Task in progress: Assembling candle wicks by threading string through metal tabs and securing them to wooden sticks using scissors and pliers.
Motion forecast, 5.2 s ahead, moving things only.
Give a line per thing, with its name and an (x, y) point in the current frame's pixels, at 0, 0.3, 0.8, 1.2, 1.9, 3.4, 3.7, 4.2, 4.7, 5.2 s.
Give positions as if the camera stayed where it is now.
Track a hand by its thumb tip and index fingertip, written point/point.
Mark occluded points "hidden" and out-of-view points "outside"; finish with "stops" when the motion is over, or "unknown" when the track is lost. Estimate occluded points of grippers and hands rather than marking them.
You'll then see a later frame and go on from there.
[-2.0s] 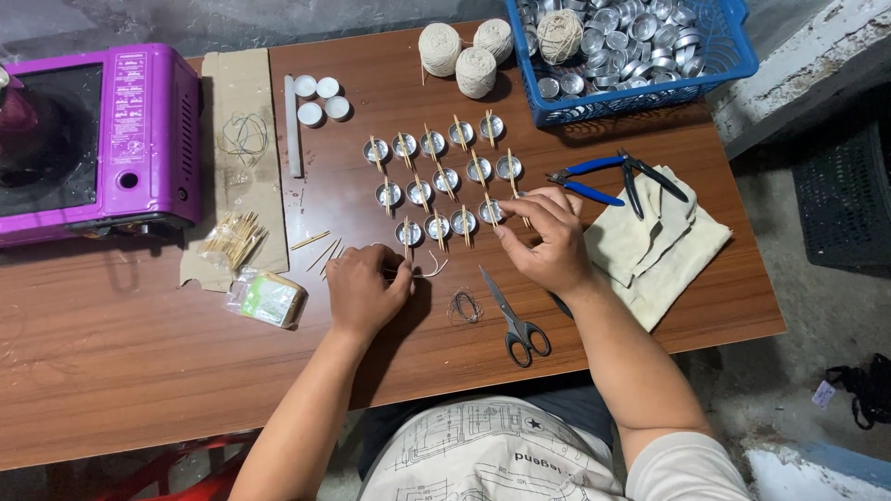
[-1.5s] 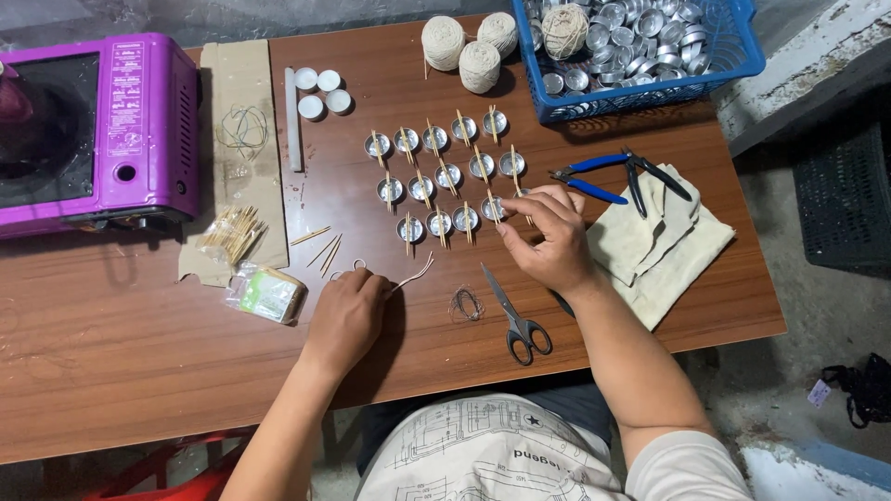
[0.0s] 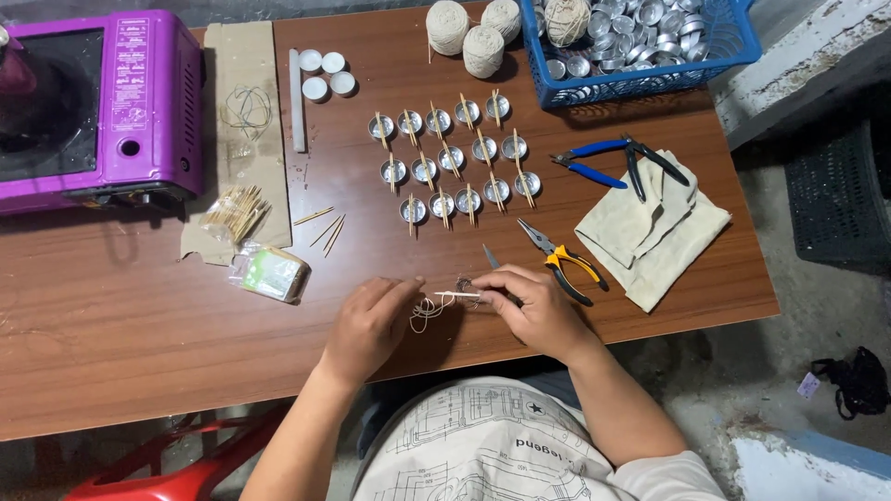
length of white wick string: (426, 308) (421, 303) (413, 308) (400, 299) (395, 298) (393, 300) (394, 298) (395, 295) (400, 295) (364, 272)
pair of wooden sticks: (313, 216) (313, 216) (313, 216) (313, 216) (313, 216) hidden hidden hidden (354, 215) (443, 269)
left hand: (414, 292)/(420, 287) (399, 290)/(402, 286) (369, 301)/(366, 279) (446, 330)/(454, 325) (431, 317)/(436, 315) (306, 230)/(296, 220) (308, 237)/(297, 222) (317, 232)/(309, 229) (354, 236)/(362, 231) (446, 288)/(449, 274)
right hand: (484, 290)/(470, 282) (487, 290)/(483, 284) (461, 326)/(460, 319) (452, 327)/(451, 317) (475, 307)/(466, 307) (454, 301)/(445, 298) (454, 300)/(444, 298) (465, 298)/(454, 297) (459, 285)/(452, 280) (460, 249)/(454, 237)

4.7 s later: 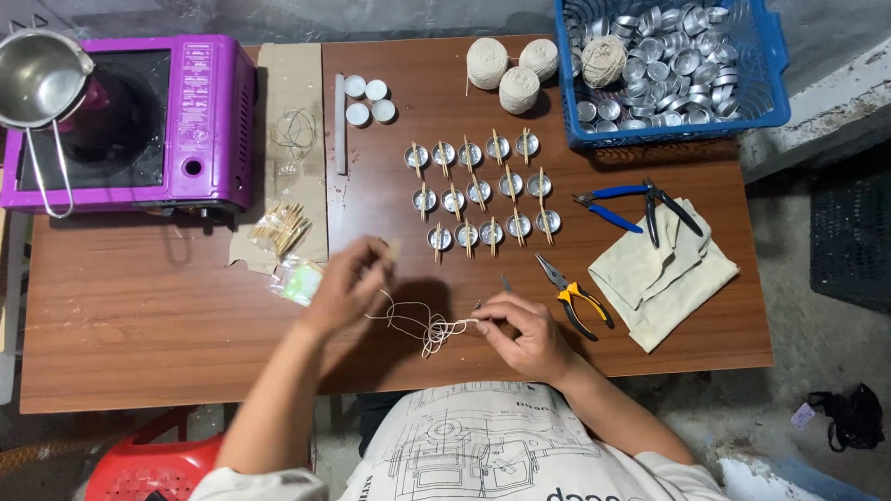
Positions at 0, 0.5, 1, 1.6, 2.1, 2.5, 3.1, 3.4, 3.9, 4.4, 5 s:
length of white wick string: (425, 326) (395, 303) stops
pair of wooden sticks: (391, 255) (465, 306) (468, 309) (471, 308) (472, 311) (468, 310) (473, 314) (473, 314) (471, 311) (470, 310) (473, 320)
left hand: (389, 269)/(396, 265) (467, 322)/(470, 309) (469, 325)/(470, 311) (467, 322)/(467, 290) (469, 324)/(473, 308) (465, 326)/(466, 294) (468, 325)/(468, 320) (468, 323)/(472, 322) (468, 321)/(474, 321) (466, 322)/(472, 322) (471, 328)/(475, 331)
right hand: (479, 323)/(473, 318) (483, 292)/(478, 282) (478, 305)/(473, 294) (477, 322)/(480, 310) (473, 334)/(476, 324) (494, 309)/(482, 300) (473, 316)/(472, 316) (474, 318)/(472, 320) (479, 320)/(474, 322) (475, 319)/(469, 314) (474, 312)/(465, 315)

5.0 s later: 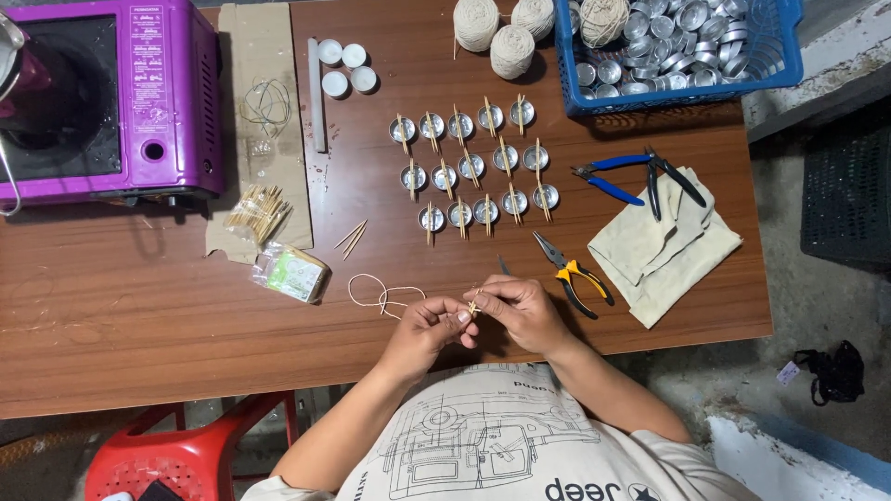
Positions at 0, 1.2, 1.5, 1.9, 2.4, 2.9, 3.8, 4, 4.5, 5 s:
length of white wick string: (383, 295) (384, 293) (386, 294) (435, 307) (441, 306) stops
black-handled scissors: (503, 266) (503, 266) (503, 266) (528, 307) (544, 307) (502, 338) (493, 334) (490, 333) stops
pair of wooden sticks: (472, 306) (473, 305) (472, 295) (456, 275) (443, 273) (434, 272) stops
left hand: (469, 312)/(473, 314) (468, 311)/(472, 313) (465, 307)/(468, 310) (449, 287)/(454, 289) (437, 287)/(443, 292) (428, 286)/(435, 291) stops
right hand: (473, 298)/(463, 301) (470, 293)/(474, 309) (504, 278)/(492, 273) (531, 336)/(528, 306) (545, 327)/(544, 303) (534, 340)/(494, 334) (520, 365)/(475, 347) (512, 367)/(471, 346) (497, 360)/(466, 342) (493, 358)/(466, 341)

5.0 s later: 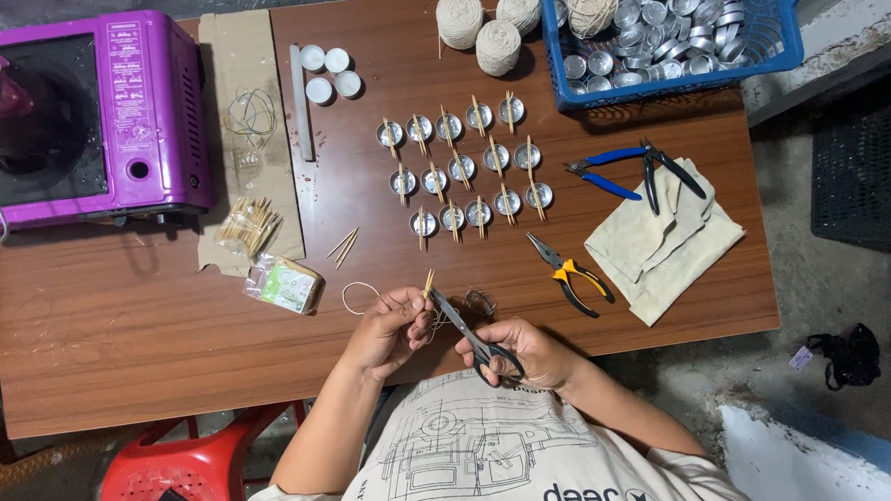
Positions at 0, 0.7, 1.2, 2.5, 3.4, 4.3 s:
length of white wick string: (437, 317) (382, 296) stops
black-handled scissors: (477, 342) (533, 290) (529, 291) (505, 271) stops
pair of wooden sticks: (429, 284) (420, 278) (425, 280) (458, 286) (460, 310) (447, 295)
left hand: (424, 299)/(431, 304) (416, 291)/(419, 293) (425, 293)/(426, 296) (449, 298)/(450, 294) (461, 318)/(462, 320) (455, 304)/(460, 309)
right hand: (489, 366)/(463, 348) (538, 318)/(537, 300) (538, 314)/(534, 300) (513, 260)/(502, 255) (501, 287)/(495, 287) (500, 286)/(491, 284)

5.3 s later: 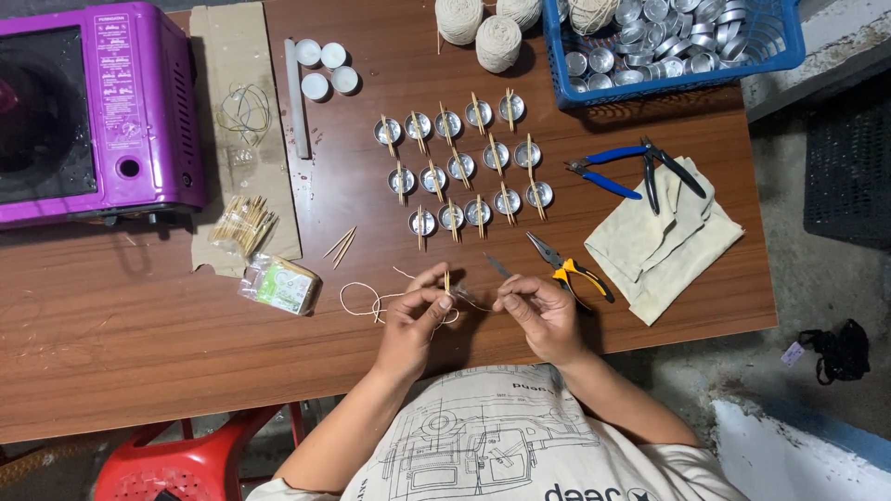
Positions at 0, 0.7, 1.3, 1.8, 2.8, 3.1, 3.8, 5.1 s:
pair of wooden sticks: (447, 285) (450, 293) (470, 315) (471, 322) (481, 324) (483, 325) (478, 320) (489, 310)
left hand: (452, 299)/(457, 299) (454, 305)/(457, 305) (465, 321)/(466, 328) (466, 325)/(466, 332) (468, 329)/(469, 336) (470, 332)/(472, 336) (467, 327)/(469, 333) (470, 317)/(475, 315)
right hand: (506, 296)/(500, 296) (503, 286)/(499, 280) (480, 312)/(475, 301) (475, 320)/(469, 315) (481, 328)/(477, 318) (485, 332)/(480, 323) (480, 320)/(478, 319) (488, 311)/(490, 316)

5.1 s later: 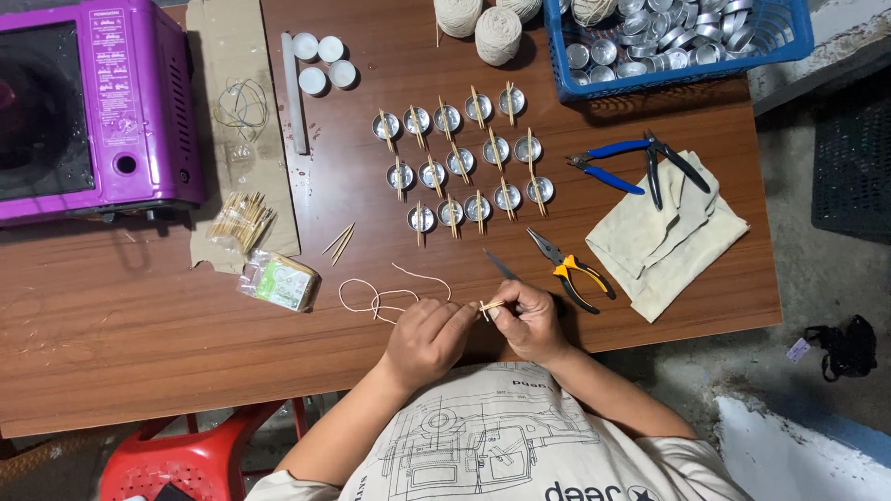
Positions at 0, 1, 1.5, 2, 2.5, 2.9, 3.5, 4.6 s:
black-handled scissors: (505, 270) (505, 270) (525, 290) (543, 292) (516, 371) (505, 368) (495, 353) (538, 321)
pair of wooden sticks: (489, 306) (484, 302) (473, 293) (461, 298) (456, 299) stops
small coil of thin dark wire: hidden (493, 303) (485, 298) (482, 304) (475, 300) (465, 301) stops
left hand: (469, 313)/(474, 311) (476, 310)/(478, 311) (464, 302)/(467, 301) (456, 307)/(458, 308) (452, 308)/(454, 308) stops
right hand: (488, 307)/(489, 312) (498, 306)/(493, 290) (537, 320)/(526, 291) (549, 324)/(546, 287) (511, 398)/(492, 364) (500, 395)/(486, 366) (491, 374)/(477, 349) (536, 331)/(539, 327)

